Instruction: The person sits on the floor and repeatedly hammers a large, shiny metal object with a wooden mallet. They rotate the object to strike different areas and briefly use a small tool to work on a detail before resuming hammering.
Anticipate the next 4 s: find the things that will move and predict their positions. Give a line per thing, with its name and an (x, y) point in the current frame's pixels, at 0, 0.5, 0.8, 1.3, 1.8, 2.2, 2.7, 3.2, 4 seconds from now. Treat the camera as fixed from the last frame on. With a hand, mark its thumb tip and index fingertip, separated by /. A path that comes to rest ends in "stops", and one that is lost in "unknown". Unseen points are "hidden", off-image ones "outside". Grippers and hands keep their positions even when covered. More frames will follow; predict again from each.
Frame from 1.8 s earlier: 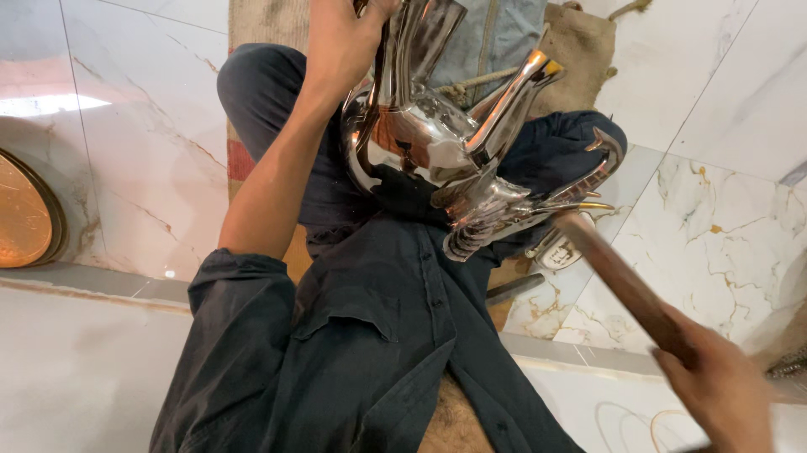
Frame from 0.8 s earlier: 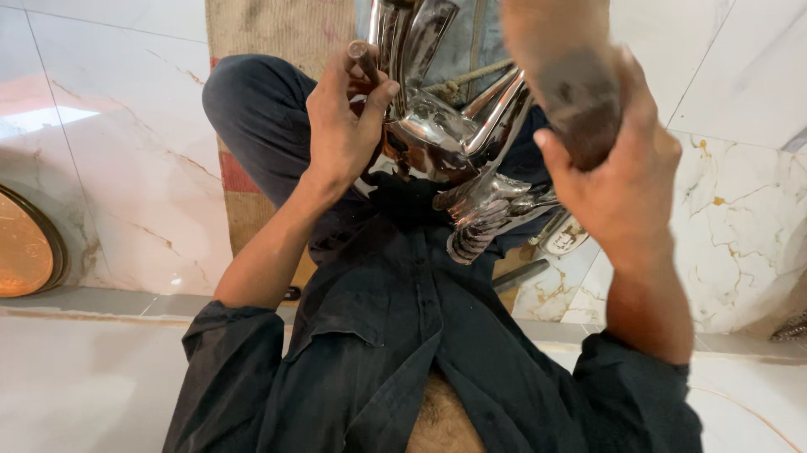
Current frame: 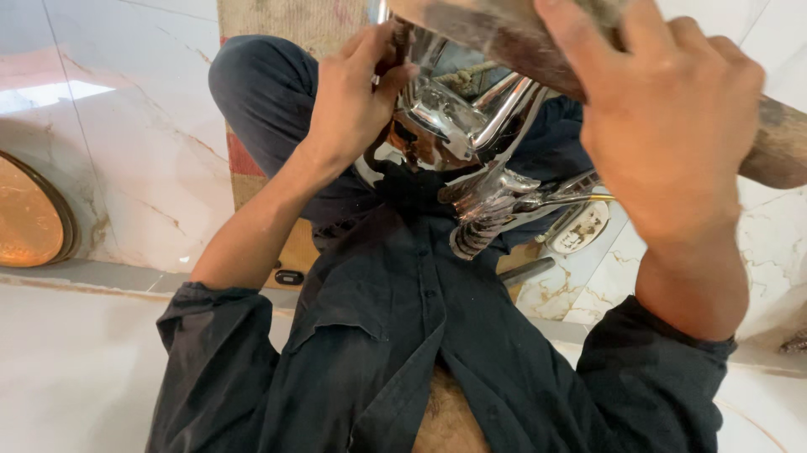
flat wooden mallet stick: (593, 73) (607, 73) (558, 162) (587, 185) (585, 172) (549, 164) (662, 168) (619, 112) (558, 10)
small metal punch: (398, 40) (447, 60) (461, 91) (452, 114) (465, 79) (467, 90) (365, 35) (442, 63) (402, 35)
left hand: (414, 69)/(401, 37) (434, 87)/(450, 54) (435, 109)/(462, 83) (422, 122)/(457, 107) (442, 102)/(472, 68) (441, 107)/(477, 85) (406, 43)/(394, 22) (422, 88)/(454, 50) (412, 69)/(402, 19)
right hand: (599, 79)/(559, 2) (553, 137)/(604, 68) (548, 195)/(595, 146) (536, 203)/(588, 176) (530, 200)/(602, 166) (536, 193)/(590, 149) (557, 176)/(676, 137) (577, 149)/(692, 102) (581, 59)/outside

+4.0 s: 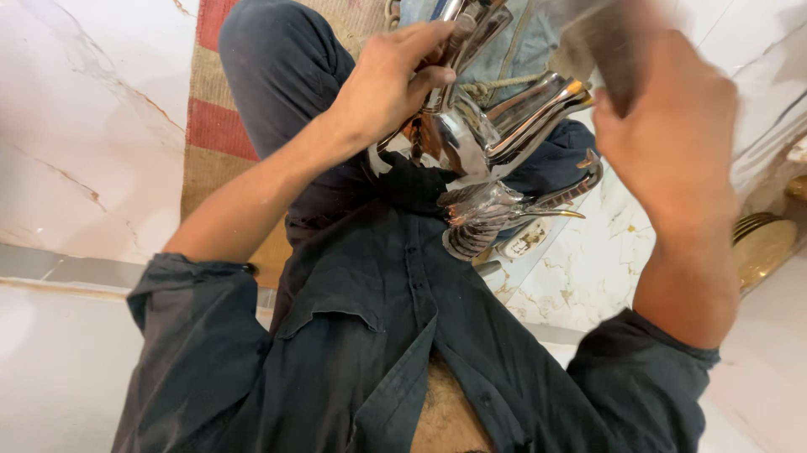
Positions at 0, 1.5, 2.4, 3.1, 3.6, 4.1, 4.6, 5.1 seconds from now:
flat wooden mallet stick: (618, 57) (545, 37) (629, 72) (591, 134) (615, 119) (603, 67) (596, 81) (573, 134)
small metal punch: (454, 40) (405, 44) (442, 39) (489, 77) (513, 64) (419, 40) (323, 2) outside
left hand: (453, 75)/(461, 26) (429, 68)/(413, 47) (447, 74)/(448, 41) (466, 97)/(507, 68) (481, 86)/(525, 59) (434, 67)/(427, 20) (346, 11)/outside outside
right hand: (619, 99)/(629, 18) (568, 34)/outside (617, 70)/outside (565, 161)/(633, 120) (579, 147)/(656, 113) (601, 66)/outside (544, 111)/(634, 44) (549, 131)/(586, 101)

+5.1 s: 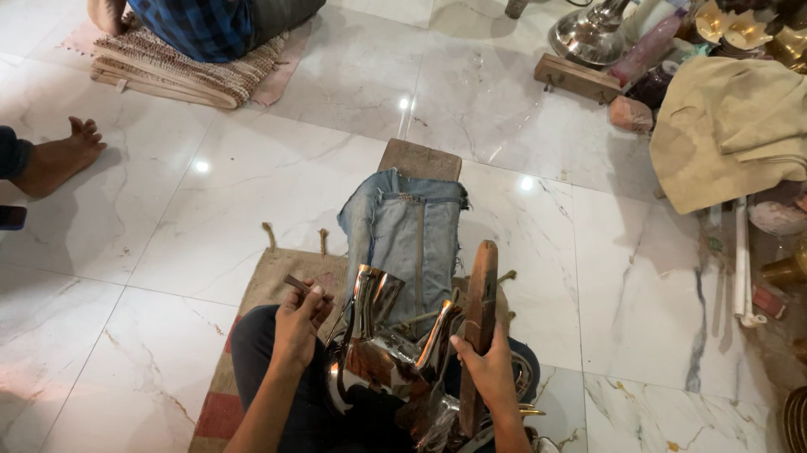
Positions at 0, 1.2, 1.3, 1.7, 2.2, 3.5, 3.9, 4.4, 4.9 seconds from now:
flat wooden mallet stick: (477, 333) (488, 329) (490, 340) (440, 351) (399, 299) (402, 266) (459, 303) (491, 321) (491, 300)
small metal punch: (306, 289) (293, 290) (296, 289) (310, 303) (318, 316) (349, 304) (380, 304) (393, 299) (387, 299)
left hand: (317, 291)/(315, 283) (304, 291)/(302, 284) (307, 292)/(305, 284) (327, 303)/(317, 294) (338, 317)/(320, 310) (364, 313)/(356, 303) (382, 318)/(385, 300) (387, 318)/(404, 290) (383, 314)/(398, 291)
right hand: (456, 335)/(475, 312) (453, 333)/(491, 302) (453, 339)/(493, 309) (416, 367)/(432, 351) (411, 319)/(405, 271) (418, 265)/(381, 247) (462, 310)/(454, 267) (471, 356)/(501, 316) (467, 337)/(482, 290)

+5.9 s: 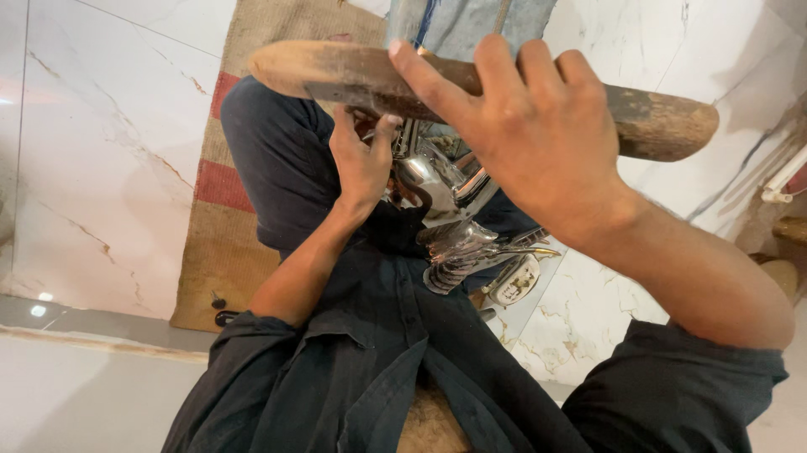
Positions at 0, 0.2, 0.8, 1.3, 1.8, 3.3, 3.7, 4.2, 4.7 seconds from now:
flat wooden mallet stick: (485, 98) (424, 81) (539, 89) (549, 114) (476, 56) (553, 199) (532, 178) (559, 90) (562, 112)
small metal punch: (366, 121) (362, 110) (416, 92) (370, 83) (365, 105) (460, 125) (467, 114) (418, 84) (375, 90)
left hand: (391, 114)/(370, 102) (393, 114)/(374, 107) (421, 117)/(420, 86) (401, 93)/(384, 76) (392, 109)/(377, 102) (439, 134)/(474, 119) (448, 130)/(479, 109) (422, 110)/(426, 72) (397, 100)/(378, 79)
right hand: (481, 79)/(408, 50) (459, 88)/(423, 31) (548, 113)/(543, 52) (538, 152)/(570, 86) (490, 89)/(488, 9) (512, 218)/(578, 190) (523, 200)/(580, 163) (548, 131)/(557, 59) (536, 112)/(506, 37)

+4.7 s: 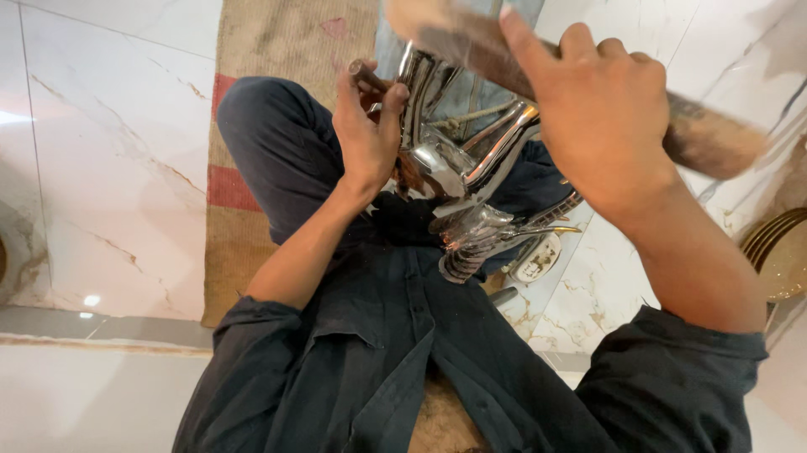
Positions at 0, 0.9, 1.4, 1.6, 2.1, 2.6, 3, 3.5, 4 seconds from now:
flat wooden mallet stick: (574, 88) (572, 60) (538, 141) (538, 152) (604, 150) (545, 130) (610, 88) (551, 148) (582, 223)
small metal punch: (372, 81) (428, 60) (462, 87) (463, 94) (464, 97) (433, 60) (433, 58) (458, 82) (236, 48)
left hand: (396, 88)/(374, 69) (434, 86)/(435, 48) (445, 107)/(468, 78) (445, 114)/(473, 80) (442, 112)/(480, 87) (433, 90)/(449, 44) (433, 89)/(443, 40) (441, 100)/(472, 76) (276, 49)/(284, 42)
right hand: (546, 90)/(507, 11) (574, 89)/(579, 12) (540, 163)/(592, 112) (527, 182)/(580, 137) (547, 171)/(622, 142) (540, 163)/(570, 96) (558, 120)/(624, 64) (519, 180)/(563, 132) (566, 218)/(621, 200)

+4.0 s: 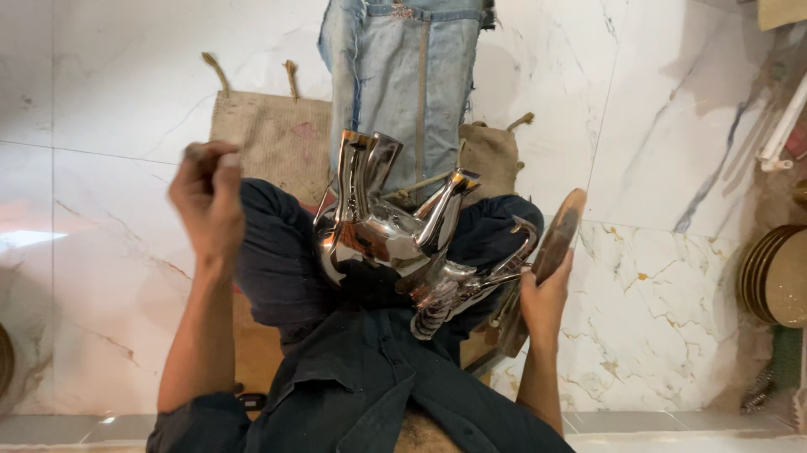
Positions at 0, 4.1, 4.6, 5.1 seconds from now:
flat wooden mallet stick: (545, 267) (567, 262) stops
small metal punch: (199, 161) (172, 132) (269, 156) (246, 136)
left hand: (233, 157)/(239, 151) (180, 77)/(185, 70) (281, 150)/(278, 140) (256, 150)/(246, 126)
right hand: (528, 263)/(575, 241) (695, 192)/(777, 188) (540, 245)/(574, 258) (547, 250)/(579, 263)

